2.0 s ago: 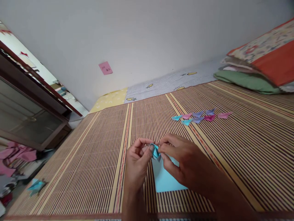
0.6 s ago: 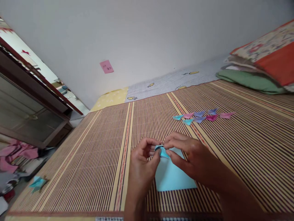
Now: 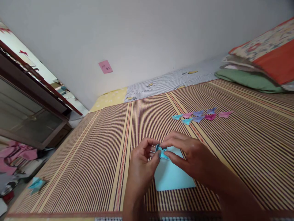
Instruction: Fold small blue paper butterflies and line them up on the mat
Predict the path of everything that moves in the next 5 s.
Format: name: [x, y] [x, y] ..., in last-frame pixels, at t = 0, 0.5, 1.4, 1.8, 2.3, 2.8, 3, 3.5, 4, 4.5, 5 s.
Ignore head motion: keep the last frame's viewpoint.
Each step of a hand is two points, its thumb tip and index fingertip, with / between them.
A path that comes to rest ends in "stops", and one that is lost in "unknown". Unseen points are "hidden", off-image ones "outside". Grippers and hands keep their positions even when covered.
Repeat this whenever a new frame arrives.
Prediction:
small blue paper butterfly: [162, 153] [163, 154] [163, 154] [163, 153] [164, 152] [160, 145] [164, 149] [165, 149] [166, 148] [167, 149] [167, 147]
left hand: [161, 149]/[161, 146] [162, 151]/[161, 146] [162, 150]/[160, 145] [160, 148]/[160, 146] [163, 149]/[165, 147] [163, 143]/[166, 142] [160, 141]/[163, 144] [161, 145]/[171, 146] [161, 146]/[166, 147] [168, 152]/[174, 150] [164, 149]/[168, 151]
right hand: [166, 151]/[161, 151] [167, 153]/[162, 152] [168, 150]/[165, 155] [168, 151]/[168, 154] [171, 150]/[169, 154] [170, 147]/[163, 146] [169, 145]/[161, 143] [174, 144]/[162, 137] [171, 147]/[158, 138] [176, 146]/[162, 134] [177, 136]/[172, 130]

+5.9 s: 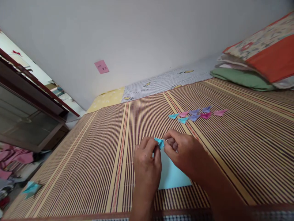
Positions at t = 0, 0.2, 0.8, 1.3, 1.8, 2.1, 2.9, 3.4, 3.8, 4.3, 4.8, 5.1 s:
small blue paper butterfly: [159, 142] [161, 143] [159, 144] [158, 145] [157, 149] [157, 148] [159, 145] [158, 143] stops
left hand: [156, 146]/[162, 149] [157, 147]/[163, 150] [156, 145]/[160, 150] [156, 146]/[159, 150] [158, 148]/[161, 149] [160, 149]/[160, 143] [156, 140]/[159, 143] [154, 138]/[156, 139] [152, 138]/[155, 139] stops
right hand: [168, 143]/[166, 144] [168, 141]/[168, 146] [166, 143]/[167, 147] [165, 142]/[166, 144] [163, 146]/[160, 148] [163, 145]/[162, 149] [163, 143]/[161, 145] [166, 140]/[166, 142] [165, 139]/[166, 143] [164, 137]/[165, 141] [167, 143]/[162, 146] [162, 143]/[160, 144]

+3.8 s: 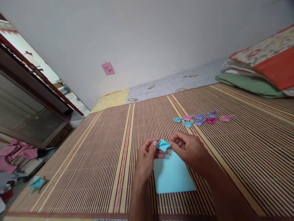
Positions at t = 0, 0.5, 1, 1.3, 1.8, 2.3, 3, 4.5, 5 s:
right hand: [171, 142]/[171, 145] [170, 140]/[171, 144] [172, 146]/[168, 149] [168, 146]/[166, 147] [165, 145]/[164, 150] [164, 145]/[162, 151] [168, 143]/[167, 148] [165, 148]/[160, 143] [168, 144]/[162, 145]

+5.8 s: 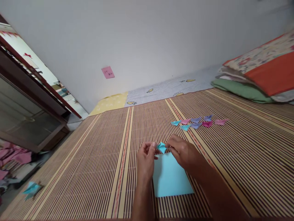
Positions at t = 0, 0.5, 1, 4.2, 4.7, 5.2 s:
small blue paper butterfly: [162, 147] [170, 144] [174, 145] hidden hidden [187, 127]
right hand: [171, 147]/[167, 151] [171, 145]/[166, 150] [167, 147]/[162, 151] [216, 119]/[215, 121] stops

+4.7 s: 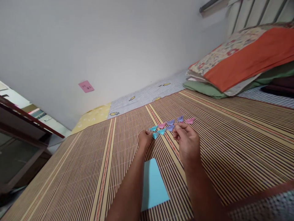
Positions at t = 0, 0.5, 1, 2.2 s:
small blue paper butterfly: hidden [154, 136] [154, 136] [185, 116]
right hand: [175, 126]/[176, 127] [174, 126]/[174, 127] [174, 126]/[175, 127] [170, 129]/[170, 130]

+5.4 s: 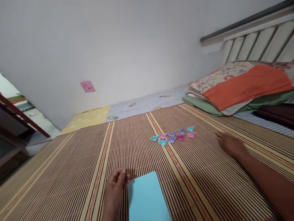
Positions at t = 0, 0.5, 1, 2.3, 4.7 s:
small blue paper butterfly: [191, 130] [191, 130] [190, 129] hidden [187, 134]
left hand: [128, 169]/[128, 172] [125, 168]/[126, 171] [127, 168]/[128, 171] [128, 168]/[130, 171] [107, 171]/[111, 172]

